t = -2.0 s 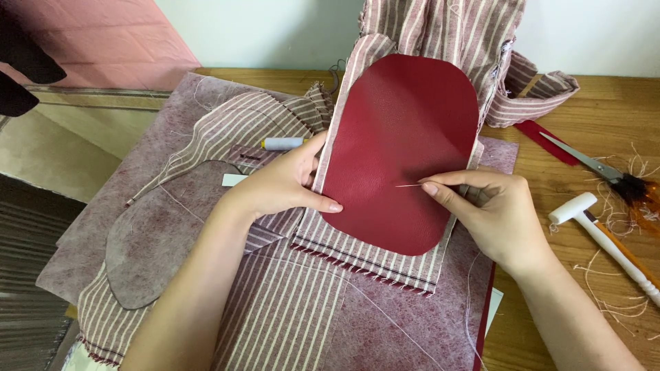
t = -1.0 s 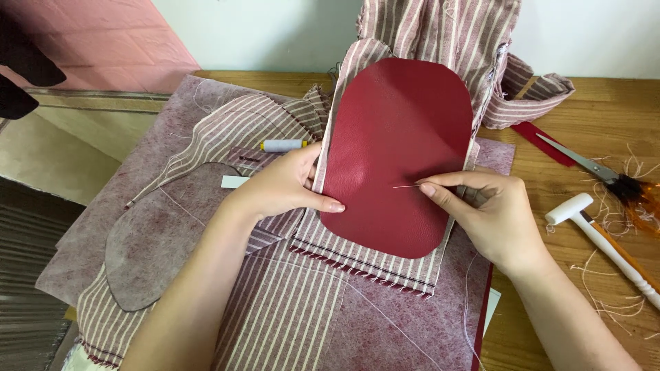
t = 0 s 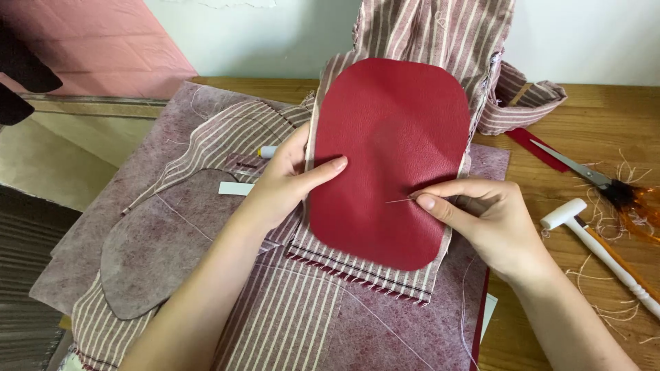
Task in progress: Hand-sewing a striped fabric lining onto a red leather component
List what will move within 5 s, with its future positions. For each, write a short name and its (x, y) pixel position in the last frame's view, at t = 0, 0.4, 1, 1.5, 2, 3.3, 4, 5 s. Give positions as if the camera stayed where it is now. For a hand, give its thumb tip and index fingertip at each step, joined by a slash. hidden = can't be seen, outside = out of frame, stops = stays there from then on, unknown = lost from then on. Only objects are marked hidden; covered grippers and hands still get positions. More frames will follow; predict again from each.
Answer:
red leather piece: (388, 163) (385, 212) (363, 233) (363, 246) (363, 247) (362, 259) (362, 259) (374, 234)
striped fabric lining: (379, 187) (378, 212) (367, 212) (370, 224) (371, 227) (369, 228) (368, 228) (383, 216)
sewing needle with thread: (399, 200) (457, 237) (401, 209) (422, 195) (407, 195) (408, 188) (398, 200) (421, 171)
left hand: (343, 161)/(346, 120) (317, 211)/(341, 157) (335, 169)/(336, 142) (342, 171)/(346, 168) (322, 168)/(330, 167) (347, 197)/(353, 163) (344, 177)/(350, 150) (333, 155)/(333, 144)
right hand: (422, 203)/(417, 192) (471, 225)/(465, 223) (421, 211)/(415, 198) (439, 199)/(427, 194) (425, 200)/(421, 191) (426, 193)/(420, 191) (416, 210)/(408, 199) (439, 180)/(434, 180)

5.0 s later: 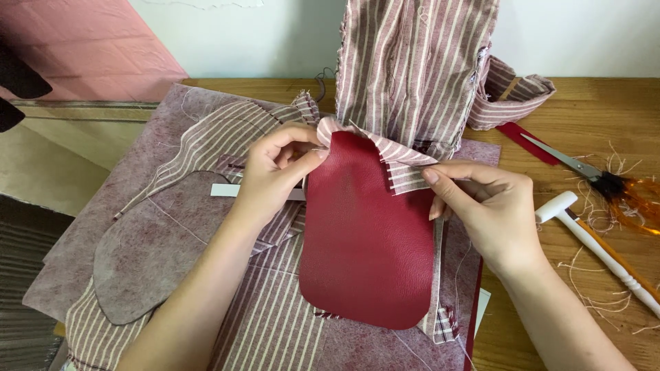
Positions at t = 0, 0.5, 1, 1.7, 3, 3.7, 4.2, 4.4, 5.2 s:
sewing needle with thread: (412, 168) (412, 166) (409, 170) (411, 175) hidden (404, 176) (401, 185) (398, 191) (408, 173)
left hand: (324, 154)/(323, 143) (332, 166)/(331, 158) (318, 135)/(325, 171) (335, 162)/(325, 136) (329, 151)/(323, 122) (327, 156)/(329, 154) (326, 158)/(329, 156) (333, 160)/(327, 130) (330, 152)/(328, 127)
right hand: (430, 176)/(425, 176) (429, 176)/(426, 177) (429, 181)/(424, 177) (427, 184)/(428, 180) (464, 161)/(460, 175) (425, 184)/(422, 182) (418, 190)/(418, 192) (416, 192)/(416, 196) (427, 179)/(425, 179)

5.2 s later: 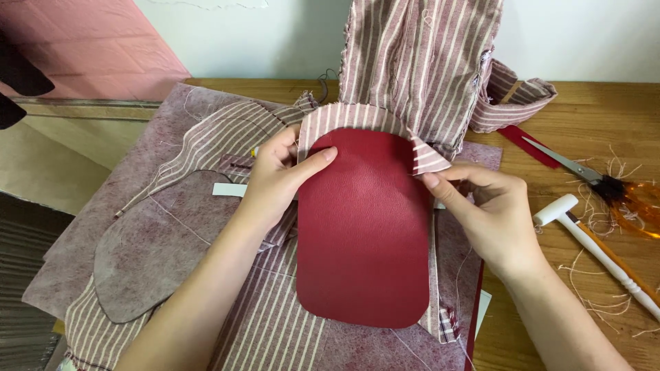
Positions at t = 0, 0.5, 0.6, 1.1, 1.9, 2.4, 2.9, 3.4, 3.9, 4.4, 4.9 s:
red leather piece: (364, 228) (366, 230) (366, 230) (365, 229) (364, 237) (358, 236) (344, 244) (351, 247) (367, 229) stops
striped fabric lining: (371, 208) (373, 209) (375, 208) (378, 207) (377, 213) (365, 210) (345, 184) (357, 190) (381, 195) (382, 209) (379, 209)
sewing needle with thread: (410, 174) (414, 166) (409, 168) (423, 154) (445, 155) (461, 168) hidden hidden hidden hidden hidden
left hand: (333, 152)/(331, 127) (342, 158)/(347, 158) (343, 160)/(350, 157) (341, 164)/(339, 163) (347, 176)/(343, 161) (309, 168)/(307, 138) (257, 153)/(282, 133) (293, 175)/(316, 157) (342, 172)/(331, 153) (347, 166)/(331, 190) (352, 168)/(350, 173)
right hand: (430, 180)/(427, 180) (437, 176)/(435, 167) (432, 176)/(431, 172) (445, 166)/(448, 161) (469, 157)/(466, 152) (479, 161)/(475, 175) (413, 219)/(408, 197) (457, 184)/(412, 198) (411, 209)/(429, 147) (429, 183)/(430, 166) (426, 182)/(428, 179)

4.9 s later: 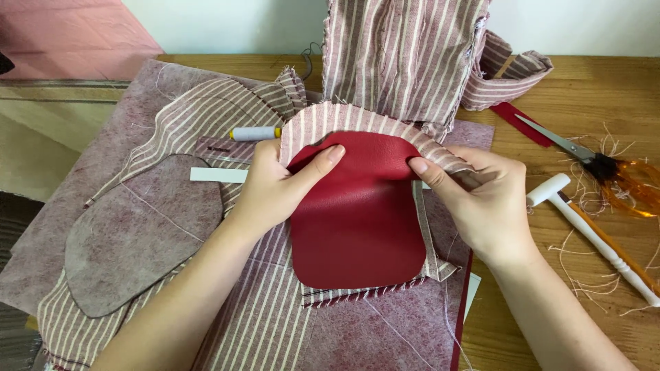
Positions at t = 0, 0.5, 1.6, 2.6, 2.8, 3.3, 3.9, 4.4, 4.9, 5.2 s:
red leather piece: (357, 211) (356, 212) (355, 196) (373, 212) (373, 215) (374, 218) (375, 221) stops
striped fabric lining: (368, 194) (367, 193) (359, 180) (382, 178) (384, 180) (385, 183) (387, 186) stops
left hand: (338, 151)/(336, 155) (336, 152)/(333, 152) (299, 125)/(304, 114) (337, 153)/(344, 140) (338, 155)/(344, 137) (341, 158)/(347, 138) (336, 149)/(349, 140) (322, 139)/(308, 168) (315, 134)/(322, 159) (317, 135)/(308, 166)
right hand: (417, 165)/(420, 161) (417, 166)/(419, 156) (405, 184)/(397, 171) (422, 159)/(416, 158) (424, 158)/(420, 156) (432, 155)/(428, 143) (435, 152)/(432, 150) (432, 154)/(431, 140) (426, 164)/(431, 145) (426, 165)/(431, 146)

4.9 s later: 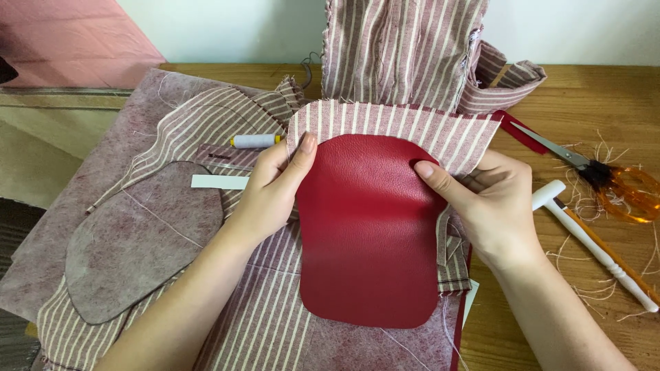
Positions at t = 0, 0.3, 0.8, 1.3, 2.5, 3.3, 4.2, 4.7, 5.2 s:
red leather piece: (369, 229) (371, 229) (371, 232) (371, 232) (356, 222) (392, 202) (386, 212) (397, 188) (396, 186)
striped fabric lining: (384, 194) (384, 194) (382, 197) (382, 199) (369, 225) (401, 203) (387, 211) (394, 208) (393, 206)
left hand: (313, 141)/(320, 165) (315, 141)/(307, 172) (339, 167)/(338, 127) (340, 168)/(340, 131) (320, 144)/(319, 117) (335, 233)/(358, 188) (326, 150)/(309, 124) (339, 220)/(359, 173) (339, 239)/(350, 222)
right hand: (422, 170)/(427, 151) (422, 171)/(427, 153) (427, 165)/(428, 160) (431, 161)/(426, 152) (391, 230)/(375, 177) (434, 164)/(448, 115) (427, 171)/(430, 130) (448, 152)/(460, 116) (448, 151)/(462, 119)

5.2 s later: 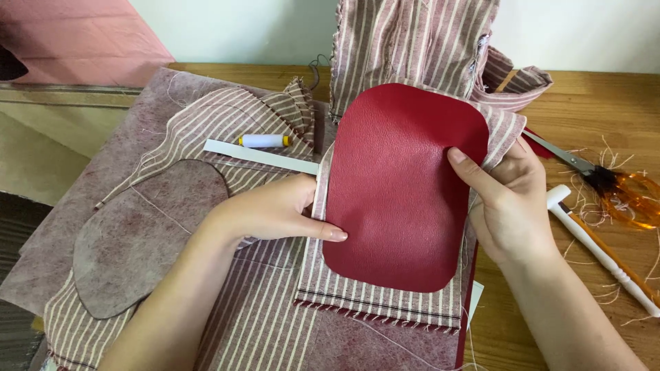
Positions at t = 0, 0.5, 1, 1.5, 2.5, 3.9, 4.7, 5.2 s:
red leather piece: (400, 188) (398, 189) (393, 200) (390, 215) (387, 215) (387, 217) (387, 216) (387, 212)
left hand: (343, 239)/(354, 223) (340, 240)/(355, 233) (347, 176)/(356, 145) (338, 158)/(330, 112) (344, 160)/(338, 120) (344, 163)/(341, 131) (344, 161)/(343, 138) (351, 174)/(349, 136)
right hand: (453, 154)/(467, 122) (452, 156)/(465, 124) (447, 165)/(451, 136) (444, 163)/(439, 141) (440, 163)/(440, 143) (445, 161)/(440, 155) (444, 160)/(440, 158) (451, 154)/(448, 145)

